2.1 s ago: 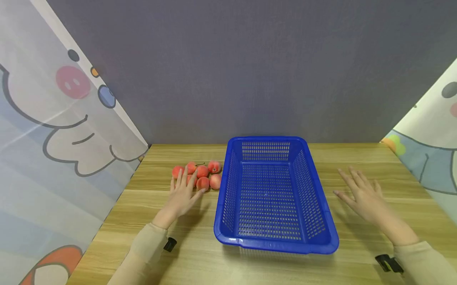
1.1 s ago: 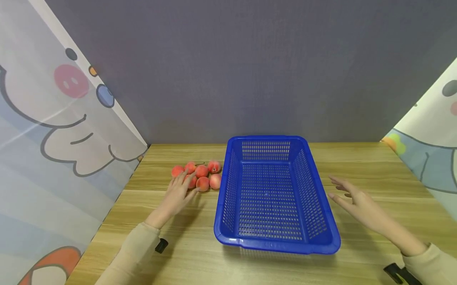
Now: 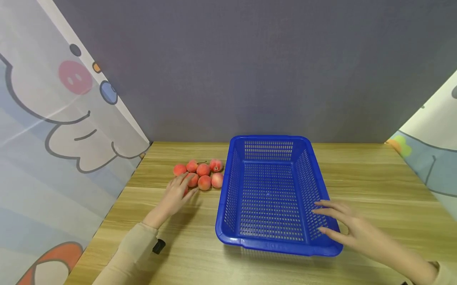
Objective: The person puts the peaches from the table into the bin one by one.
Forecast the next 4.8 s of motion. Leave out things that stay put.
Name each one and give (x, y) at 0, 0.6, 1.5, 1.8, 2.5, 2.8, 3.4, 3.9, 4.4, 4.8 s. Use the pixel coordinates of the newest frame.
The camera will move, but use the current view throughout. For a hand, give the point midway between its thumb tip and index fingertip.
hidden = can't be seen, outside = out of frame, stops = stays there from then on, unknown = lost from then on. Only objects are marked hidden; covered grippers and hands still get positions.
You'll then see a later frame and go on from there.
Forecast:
red-orange peach: (184, 188) (184, 188) (181, 189) (181, 188) (181, 183) (185, 179) (196, 169) (210, 160) (230, 151) (246, 145)
left hand: (192, 186) (184, 185) (181, 190) (181, 190) (190, 181) (189, 181) (199, 173) (212, 163) (233, 154) (250, 148)
right hand: (319, 227) (320, 257) stops

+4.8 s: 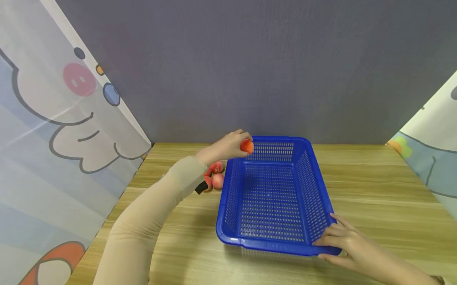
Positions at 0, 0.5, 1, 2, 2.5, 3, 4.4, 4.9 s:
red-orange peach: (246, 146) (266, 145) (281, 149) (291, 159) (291, 162) stops
left hand: (250, 149) (271, 147) (287, 150) (297, 161) (296, 164) (296, 166) (296, 165) (296, 161)

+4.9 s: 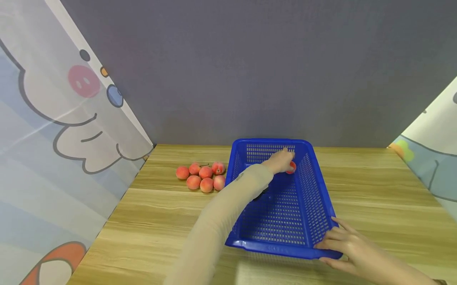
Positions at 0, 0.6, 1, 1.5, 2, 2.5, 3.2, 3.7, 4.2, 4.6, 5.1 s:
pink peach: (193, 182) (193, 182) (193, 182) (193, 182) (193, 182) (193, 182) (195, 182) (195, 181) (198, 175) (201, 169) (208, 161)
left hand: (297, 164) (294, 161) (257, 150) (221, 162) (209, 176) (201, 179) (201, 170) (199, 172) unknown
right hand: (321, 262) (319, 264) (317, 262) (310, 261) (310, 261) unknown

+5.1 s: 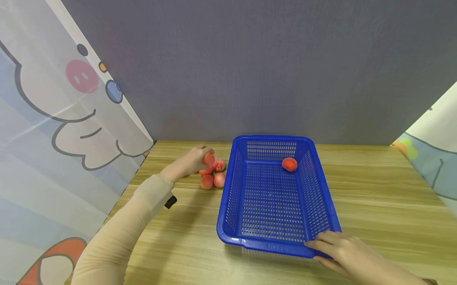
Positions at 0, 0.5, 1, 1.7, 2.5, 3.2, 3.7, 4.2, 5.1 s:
pink peach: (208, 159) (216, 153) (233, 147) (259, 147) (270, 151) (269, 156) (267, 160) (266, 163) (265, 164)
left hand: (208, 160) (217, 154) (236, 149) (263, 147) (275, 151) (273, 155) (271, 160) stops

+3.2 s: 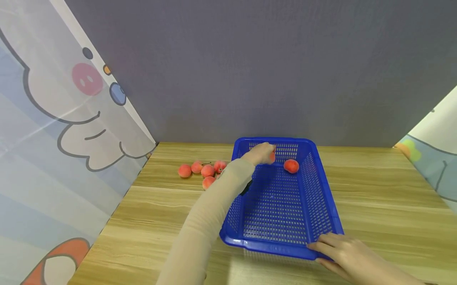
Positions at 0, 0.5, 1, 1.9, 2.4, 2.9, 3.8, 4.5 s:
pink peach: (271, 158) (269, 162) (267, 165) stops
left hand: (275, 156) (273, 162) (272, 163) (272, 163) (270, 165) (270, 163) (274, 159) (255, 155)

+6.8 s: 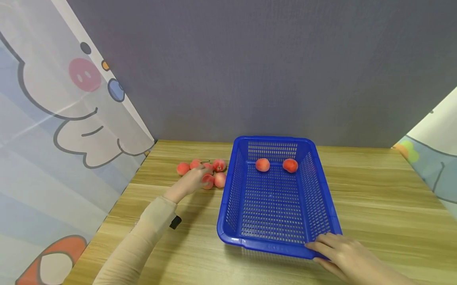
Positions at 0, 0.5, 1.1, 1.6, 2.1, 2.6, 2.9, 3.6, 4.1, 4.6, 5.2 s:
red-pink peach: (207, 182) (207, 182) (208, 182) (209, 182) (207, 182) (206, 177) (207, 173) (210, 167) (221, 162) (237, 159) (258, 161)
left hand: (208, 181) (213, 179) (216, 173) (213, 180) (212, 178) (204, 181) (207, 176) (210, 172) (222, 166) (237, 163) (259, 164)

